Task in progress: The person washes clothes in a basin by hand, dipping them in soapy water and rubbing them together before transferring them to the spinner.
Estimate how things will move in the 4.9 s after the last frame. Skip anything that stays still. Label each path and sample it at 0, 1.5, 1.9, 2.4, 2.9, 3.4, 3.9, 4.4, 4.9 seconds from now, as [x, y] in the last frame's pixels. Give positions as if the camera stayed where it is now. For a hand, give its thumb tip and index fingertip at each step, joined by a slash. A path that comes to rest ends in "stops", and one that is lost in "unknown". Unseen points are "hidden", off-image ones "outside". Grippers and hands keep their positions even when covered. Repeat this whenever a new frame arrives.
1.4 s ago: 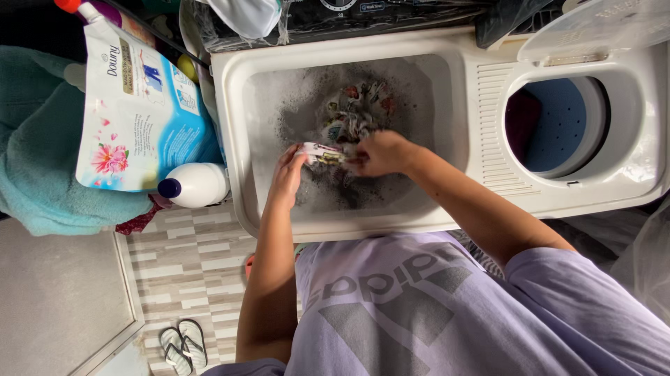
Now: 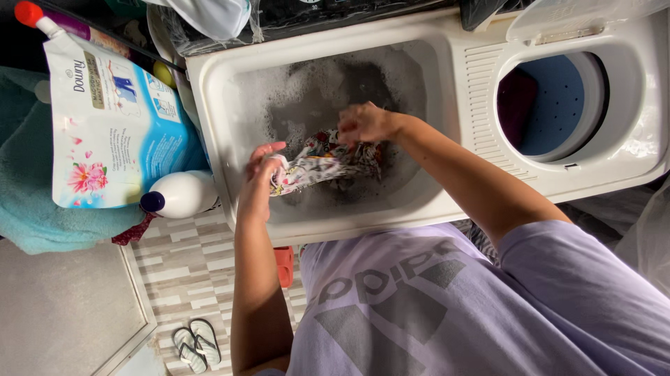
left hand: [273, 159]/[284, 142] [298, 158]/[302, 167] [323, 172]/[317, 176] [321, 163]/[317, 171] [319, 166]/[319, 168] [295, 150]/[300, 150] [315, 163]/[313, 162] [314, 158]/[327, 155] [307, 173]/[322, 157]
right hand: [338, 142]/[347, 141] [335, 173]/[320, 142] [329, 157]/[317, 134] [352, 166]/[340, 149] [351, 163]/[348, 151] [345, 156]/[353, 149] [346, 165]/[341, 156] [329, 141]/[320, 129] [351, 112]/[350, 111]

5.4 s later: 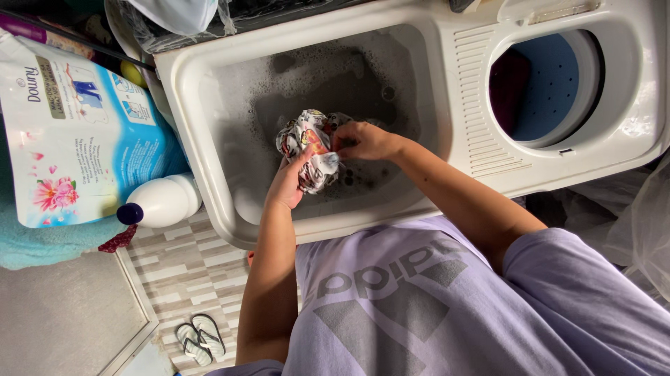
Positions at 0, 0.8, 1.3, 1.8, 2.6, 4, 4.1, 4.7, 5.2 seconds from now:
white garment with colorful print: [310, 150] [306, 145] [302, 140] [327, 125] [303, 142] [319, 138] [314, 134] [323, 130] [313, 132]
left hand: [309, 153]/[309, 141] [275, 148]/[283, 132] [272, 149]/[277, 134] [298, 143]/[306, 141] [278, 135]/[292, 122] [289, 138]/[298, 133] [284, 140]/[293, 133] [285, 136]/[300, 136] [298, 117]/[311, 119]
right hand: [337, 156]/[335, 148] [341, 132]/[340, 136] [350, 129]/[355, 127] [358, 55]/[364, 60] [348, 103]/[344, 106] [349, 107]/[341, 124] [353, 91]/[347, 103] [348, 88]/[349, 106] [308, 115]/[314, 130]

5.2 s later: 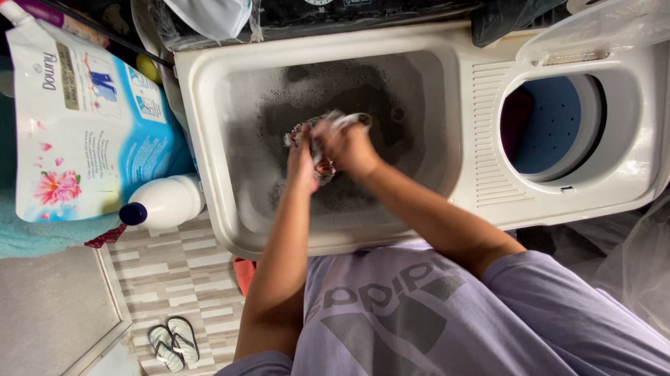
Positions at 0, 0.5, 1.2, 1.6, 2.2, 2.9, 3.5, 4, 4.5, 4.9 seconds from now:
white garment with colorful print: [322, 144] [321, 136] [328, 154] [320, 150] [328, 168] [324, 166] [327, 165] [327, 156] [313, 129] [322, 154]
left hand: [309, 128]/[321, 131] [296, 141]/[292, 139] [309, 136]/[303, 137] [319, 122]/[317, 119] [311, 164]/[306, 140] [308, 113]/[310, 109] [309, 149]/[304, 137] [315, 116]/[320, 121] [267, 104]/[284, 100] [295, 112]/[308, 106]
right hand: [321, 128]/[325, 143] [337, 100]/[341, 95] [349, 105]/[346, 118] [322, 107]/[328, 131] [339, 158]/[339, 151] [309, 110]/[314, 120] [345, 145]/[345, 145] [324, 98]/[321, 103] [331, 81]/[319, 95] [302, 116]/[319, 131]

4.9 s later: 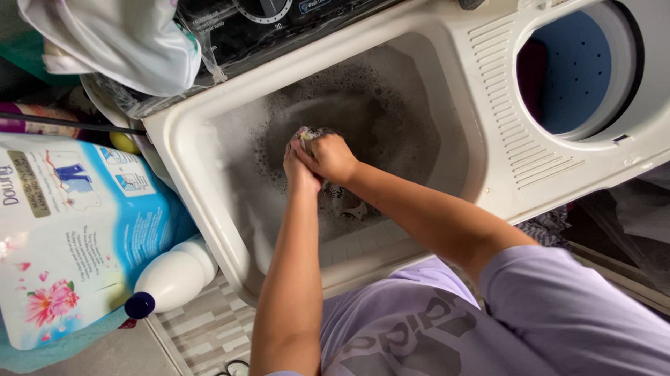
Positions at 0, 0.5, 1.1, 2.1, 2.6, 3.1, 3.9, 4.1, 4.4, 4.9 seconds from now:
white garment with colorful print: [330, 180] [337, 169] [324, 172] [296, 130] [292, 120] [298, 134] [322, 126] [323, 121] [318, 128] [308, 132]
left hand: [291, 144]/[303, 134] [327, 166]/[302, 145] [299, 139]/[308, 137] [284, 137]/[250, 117] [236, 134]/[188, 135] [326, 147]/[328, 145] [300, 152]/[301, 153] [321, 157]/[306, 152] [293, 137]/[303, 134] [313, 174]/[301, 177]
right hand: [298, 150]/[320, 159] [355, 166]/[351, 155] [307, 139]/[306, 146] [298, 172]/[320, 163] [339, 99]/[334, 106] [310, 109]/[302, 101] [348, 79]/[346, 84] [350, 70]/[351, 72] [330, 92]/[348, 61] [341, 109]/[337, 106]

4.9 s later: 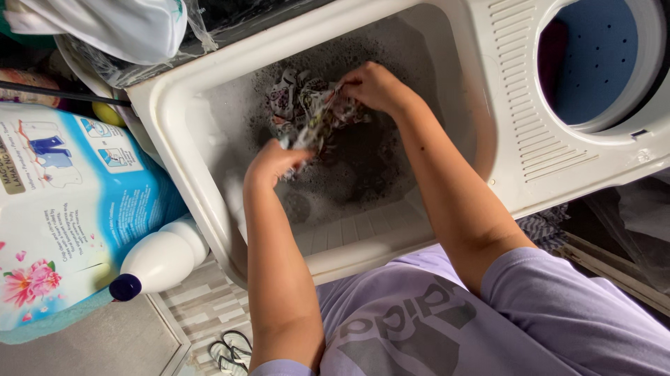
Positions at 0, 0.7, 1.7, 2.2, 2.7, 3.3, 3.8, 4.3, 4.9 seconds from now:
white garment with colorful print: [310, 113] [313, 105] [299, 121] [295, 121] [301, 119] [285, 125] [285, 124] [294, 123] [322, 144]
left hand: [313, 158]/[301, 160] [268, 126]/[262, 132] [282, 122]/[280, 114] [289, 128]/[284, 121] [283, 121]/[280, 129] [279, 129]/[270, 125] [274, 138]/[275, 115] [316, 130]/[313, 124] [339, 161]/[339, 159]
right hand: [347, 90]/[342, 86] [356, 46]/[358, 62] [334, 97]/[337, 94] [337, 116]/[333, 99] [350, 86]/[345, 79] [317, 142]/[315, 129] [300, 108]/[299, 118] [299, 111]/[311, 126] [358, 155]/[360, 155]

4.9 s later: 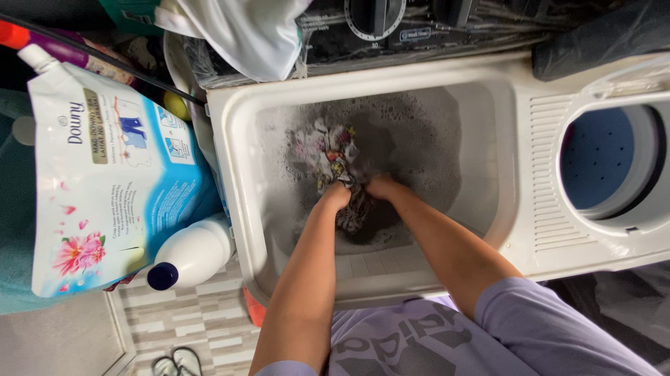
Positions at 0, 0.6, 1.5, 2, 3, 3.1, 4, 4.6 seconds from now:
white garment with colorful print: [335, 167] [329, 163] [334, 156] [353, 165] [340, 169] [340, 166] [332, 174] [327, 174]
left hand: [348, 187]/[347, 184] [341, 153]/[355, 152] [346, 152]/[351, 157] [334, 147]/[341, 150] [342, 154]/[351, 161] [344, 152]/[352, 157] [334, 193]/[331, 188] [321, 152]/[339, 158]
right hand: [367, 186]/[368, 186] [349, 161]/[346, 168] [339, 162]/[340, 162] [397, 132]/[396, 135] [349, 149]/[355, 165] [347, 146]/[347, 162] [368, 198]/[368, 199] [326, 167]/[333, 168]

